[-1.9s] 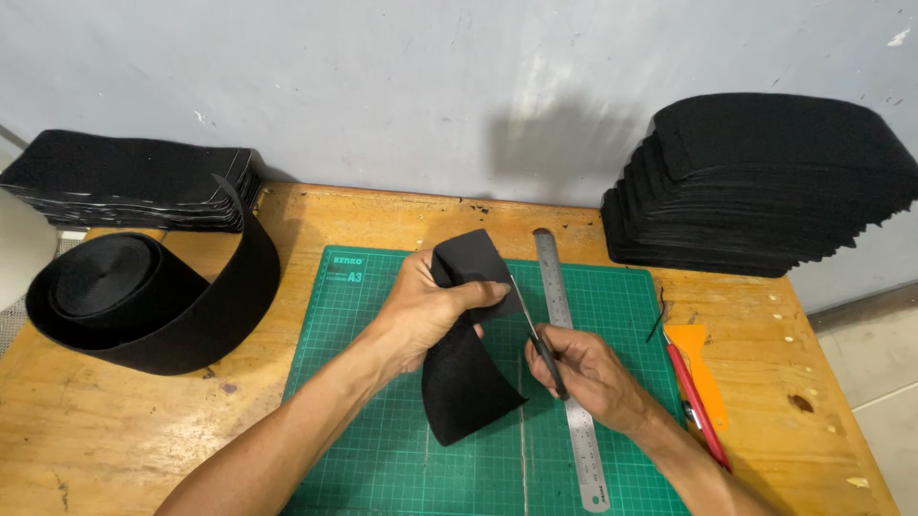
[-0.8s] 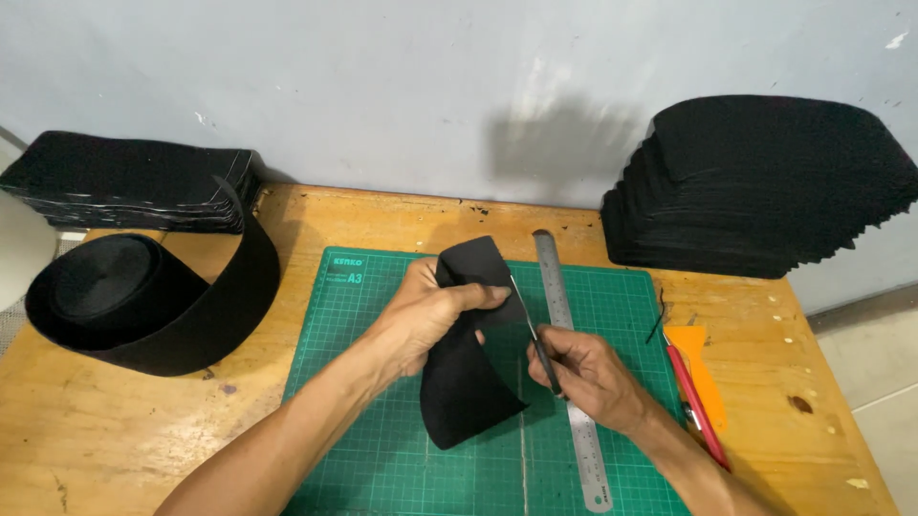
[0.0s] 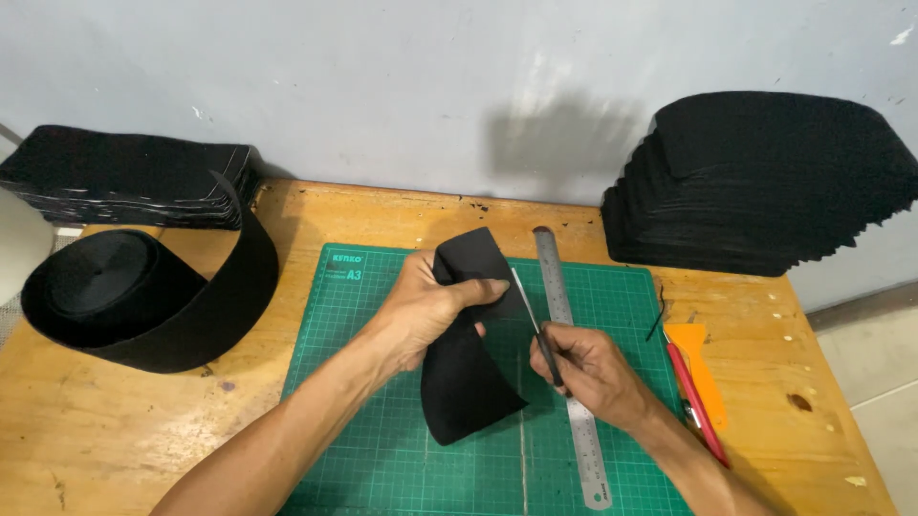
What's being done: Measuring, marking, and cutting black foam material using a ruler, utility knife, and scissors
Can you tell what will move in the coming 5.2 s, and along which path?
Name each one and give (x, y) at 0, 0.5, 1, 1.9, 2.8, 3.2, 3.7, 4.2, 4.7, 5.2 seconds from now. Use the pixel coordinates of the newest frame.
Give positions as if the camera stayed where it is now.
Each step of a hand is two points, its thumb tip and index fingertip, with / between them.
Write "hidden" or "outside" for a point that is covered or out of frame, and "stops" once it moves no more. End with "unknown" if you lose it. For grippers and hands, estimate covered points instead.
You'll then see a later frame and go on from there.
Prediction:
left hand: (505, 289)/(493, 288) (505, 291)/(484, 287) (505, 287)/(479, 281) (502, 286)/(476, 276) (503, 289)/(479, 277) (506, 295)/(480, 277) (501, 285)/(481, 283) (503, 293)/(490, 288) (493, 270)/(487, 265) (499, 279)/(481, 273)

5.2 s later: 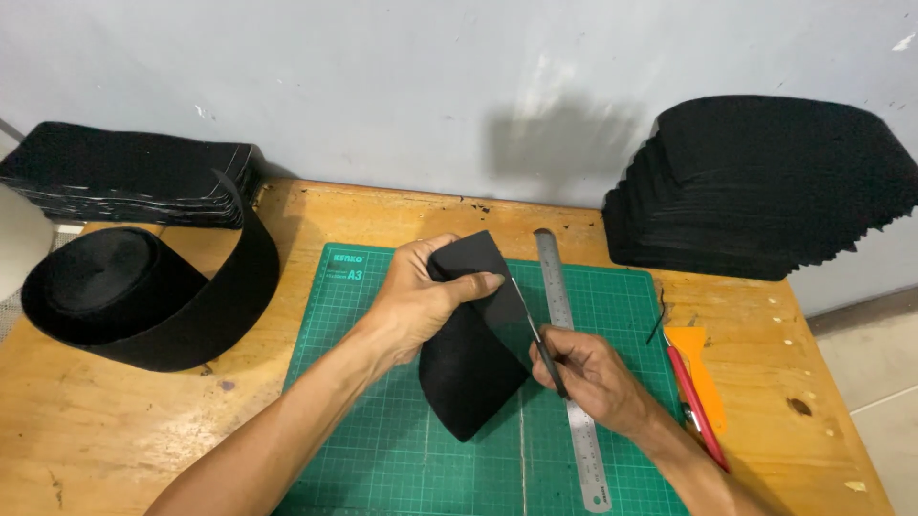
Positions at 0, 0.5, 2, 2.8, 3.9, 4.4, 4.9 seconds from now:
left hand: (502, 280)/(484, 274) (502, 283)/(482, 279) (511, 287)/(496, 277) (514, 295)/(499, 285) (503, 278)/(484, 270) (505, 282)/(486, 272) (507, 286)/(491, 275)

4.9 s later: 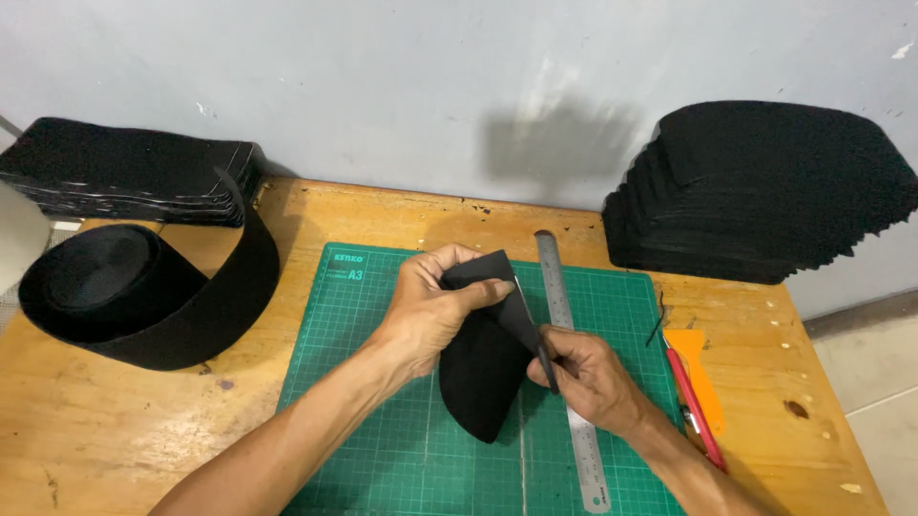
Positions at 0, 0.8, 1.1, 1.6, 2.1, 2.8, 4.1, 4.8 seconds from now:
black foam piece: (485, 347) (484, 350) (485, 349) (487, 356) (486, 354) (490, 361) stops

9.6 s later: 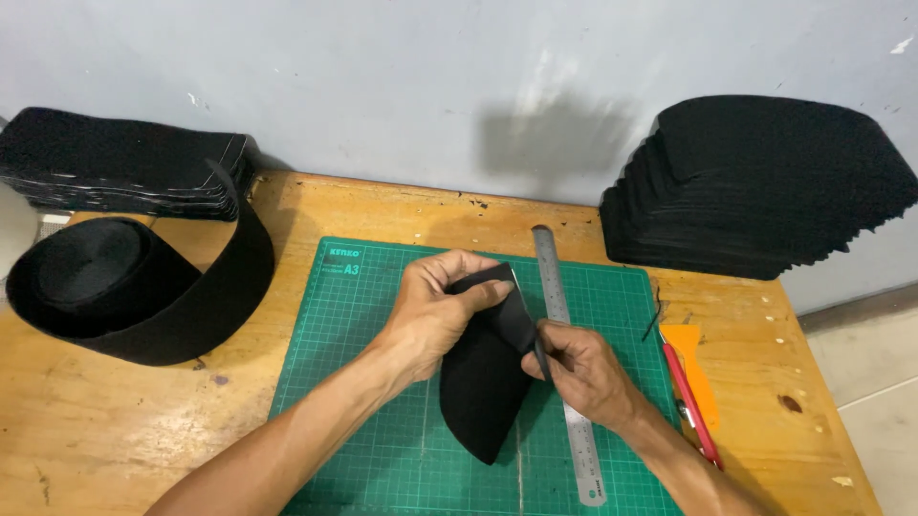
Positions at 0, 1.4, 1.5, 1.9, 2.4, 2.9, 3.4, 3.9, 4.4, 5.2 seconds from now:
black foam piece: (485, 364) (485, 375) (482, 378) (491, 404) (529, 339) (475, 320) (468, 410) (443, 389) (444, 396) (431, 348)
black-handled scissors: (536, 335) (540, 331) (556, 319) (563, 311) (642, 254) (569, 315) (557, 306) (550, 308) (552, 311) (566, 308)
left hand: (507, 286)/(504, 278) (512, 297)/(508, 289) (512, 299)/(508, 291) (532, 350)/(516, 317) (490, 332)/(496, 311) (442, 242)/(419, 218) (510, 325)/(485, 280) (503, 292)/(496, 303) (507, 283)/(477, 309) (497, 296)/(486, 277)
right hand: (522, 356)/(544, 375) (533, 346)/(549, 374) (553, 332)/(553, 358) (541, 340)/(569, 294) (619, 284)/(653, 261) (561, 353)/(567, 330) (535, 334)/(561, 304) (525, 341)/(551, 315) (531, 343)/(547, 299) (546, 335)/(540, 327)

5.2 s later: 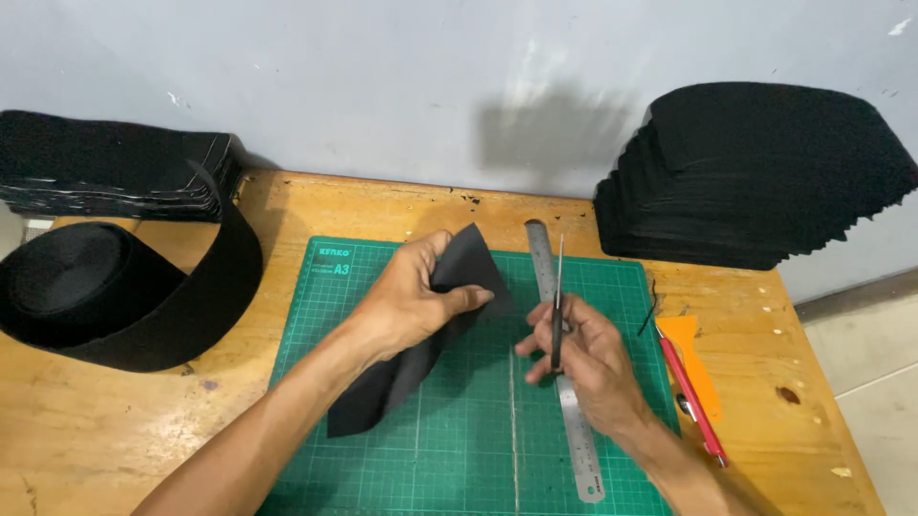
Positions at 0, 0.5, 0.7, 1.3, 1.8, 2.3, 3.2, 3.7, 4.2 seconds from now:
black foam piece: (420, 348) (401, 341) stops
black-handled scissors: (558, 304) (532, 326) (529, 332) (514, 339) stops
left hand: (487, 294)/(476, 274) (478, 289)/(461, 266) (476, 285)/(454, 263) (475, 286)/(451, 260) (475, 287)/(454, 261) (477, 288)/(454, 265) (483, 301)/(468, 274) (475, 290)/(457, 261) (478, 294)/(452, 267)
right hand: (538, 332)/(532, 324) (531, 344)/(539, 370) (528, 353)/(529, 374) (510, 359)/(514, 385) (510, 365)/(516, 386) (511, 360)/(515, 386) (512, 361)/(513, 384) (513, 357)/(523, 389) (512, 363)/(509, 385)

